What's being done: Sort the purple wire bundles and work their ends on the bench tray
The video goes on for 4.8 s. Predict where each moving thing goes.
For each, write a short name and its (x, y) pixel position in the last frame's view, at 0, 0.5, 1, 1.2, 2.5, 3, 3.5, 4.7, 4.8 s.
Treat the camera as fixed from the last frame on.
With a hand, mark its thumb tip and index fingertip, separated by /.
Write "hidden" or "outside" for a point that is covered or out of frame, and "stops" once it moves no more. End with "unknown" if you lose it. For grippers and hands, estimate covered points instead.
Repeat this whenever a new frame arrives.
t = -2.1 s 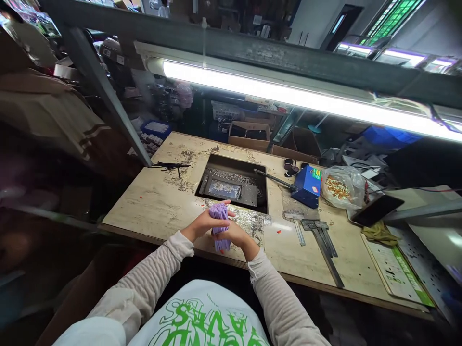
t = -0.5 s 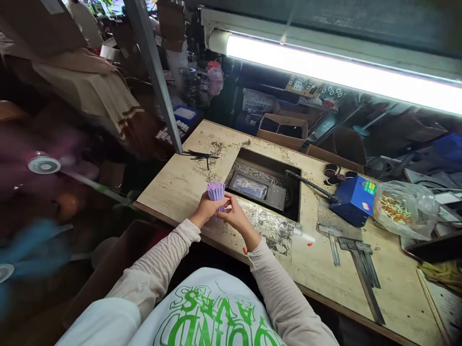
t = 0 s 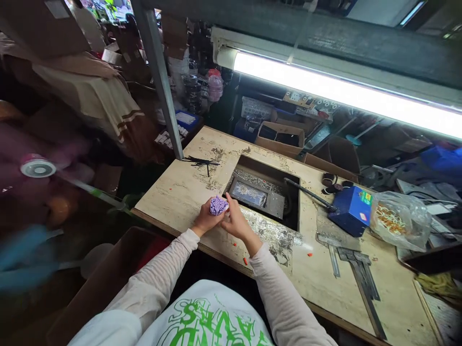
bundle of purple wires: (218, 207) (217, 208) (214, 211) (217, 207) hidden hidden (251, 233) (262, 255) (260, 253)
thin rubber band: hidden hidden hidden hidden hidden hidden (391, 201) (282, 222) (279, 249)
right hand: (223, 221)/(223, 194) (224, 221)/(213, 193) (224, 224)/(206, 201) (232, 219)/(224, 192) (392, 212)/(388, 212) (388, 211)/(385, 208) (400, 200)/(389, 201) (308, 265)/(284, 195) (288, 286)/(262, 206)

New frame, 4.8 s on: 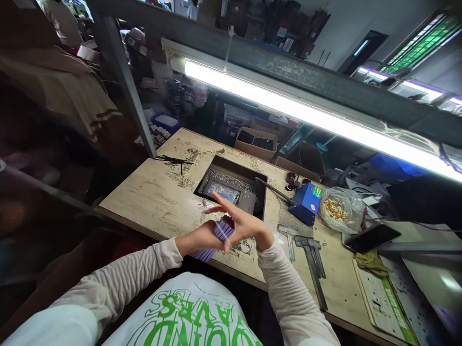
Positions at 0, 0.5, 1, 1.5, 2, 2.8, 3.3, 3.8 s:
bundle of purple wires: (216, 238) (207, 220) (194, 210) (184, 199) (181, 202) (164, 194) stops
thin rubber band: (223, 229) (226, 215) (201, 206) hidden hidden hidden hidden hidden
flat metal scraper: (287, 230) (287, 230) (287, 230) (287, 230) (287, 230) hidden hidden (234, 196)
left hand: (228, 243)/(230, 234) (215, 229)/(214, 223) (201, 215)/(201, 209) (193, 203)/(189, 198) (188, 206)/(189, 203) (171, 195)/(170, 195) (173, 201)/(170, 193) (173, 201)/(170, 195)
right hand: (227, 258)/(213, 194) (229, 232)/(231, 195) (202, 212)/(202, 204) (181, 213)/(187, 197) unknown

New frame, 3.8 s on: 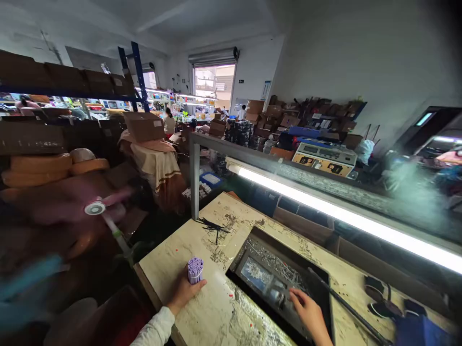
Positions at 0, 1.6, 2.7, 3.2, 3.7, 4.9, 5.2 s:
bundle of purple wires: (195, 271) hidden (196, 269) (204, 268) (241, 329) (260, 260) (259, 261)
flat metal scraper: (279, 295) (277, 295) hidden outside stops
right hand: (292, 294)/(288, 294) (289, 285)/(286, 290) unknown

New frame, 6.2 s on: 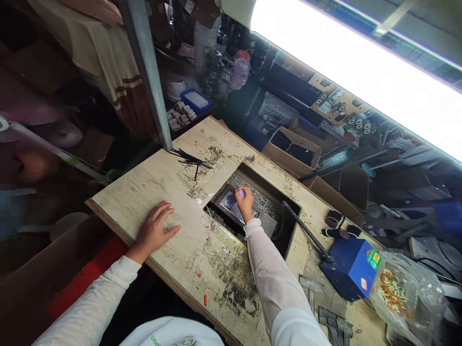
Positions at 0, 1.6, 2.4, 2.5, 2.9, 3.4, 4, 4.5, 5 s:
bundle of purple wires: (240, 194) (216, 238) (197, 226) (201, 232) (197, 259) (189, 232) (198, 235) (222, 238) (250, 214)
left hand: (178, 224)/(175, 210) (223, 254)/(225, 221) (204, 245)/(206, 223) (212, 247)/(211, 229) (203, 291)/(218, 257) (198, 254)/(201, 235) (209, 247)/(213, 233) (228, 251)/(232, 243) (178, 222)/(176, 209)
right hand: (237, 190)/(237, 191) (243, 244)/(225, 235) (200, 254)/(210, 241) (193, 253)/(203, 236) (186, 286)/(184, 277) (199, 261)/(204, 244) (211, 256)/(213, 243) (247, 249)/(239, 248) (259, 209)/(260, 210)

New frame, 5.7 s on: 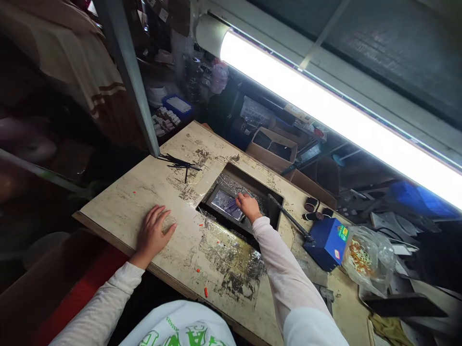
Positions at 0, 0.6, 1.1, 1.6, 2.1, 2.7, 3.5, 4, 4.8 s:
bundle of purple wires: (235, 204) (226, 225) (215, 228) (190, 233) (194, 234) (216, 262) (227, 268) stops
left hand: (173, 223)/(171, 212) (173, 223)/(171, 211) (214, 258)/(217, 234) (200, 247)/(199, 235) (205, 249)/(205, 234) (225, 287)/(221, 278) (234, 294)/(228, 284) (236, 291)/(231, 281) (231, 283)/(228, 280)
right hand: (236, 199)/(238, 198) (231, 228)/(233, 228) (237, 232)/(227, 230) (215, 245)/(209, 241) (192, 261)/(201, 243) (200, 286)/(198, 269) (203, 291)/(208, 279) (204, 287)/(209, 279) (204, 286)/(209, 282)

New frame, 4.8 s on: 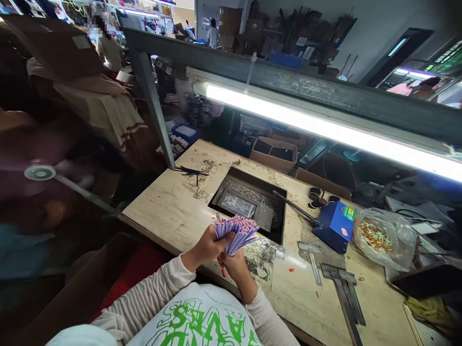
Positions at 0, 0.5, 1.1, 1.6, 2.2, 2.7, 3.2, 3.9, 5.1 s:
bundle of purple wires: (235, 235) (232, 232) (208, 224) (207, 220) (230, 233) (236, 236) (237, 237) (236, 235) (209, 227)
left hand: (237, 236)/(236, 241) (231, 229)/(233, 233) (218, 232)/(219, 222) (214, 231)/(214, 224) (233, 244)/(235, 235) (239, 247)/(237, 241) (236, 242)/(238, 237) (230, 231)/(229, 243) (215, 237)/(219, 227)
right hand: (219, 255)/(223, 252) (215, 254)/(219, 252) (210, 247)/(210, 237) (212, 240)/(216, 229) (215, 254)/(213, 245) (219, 256)/(221, 252) (219, 257)/(221, 251) (217, 256)/(222, 255) (207, 251)/(206, 241)

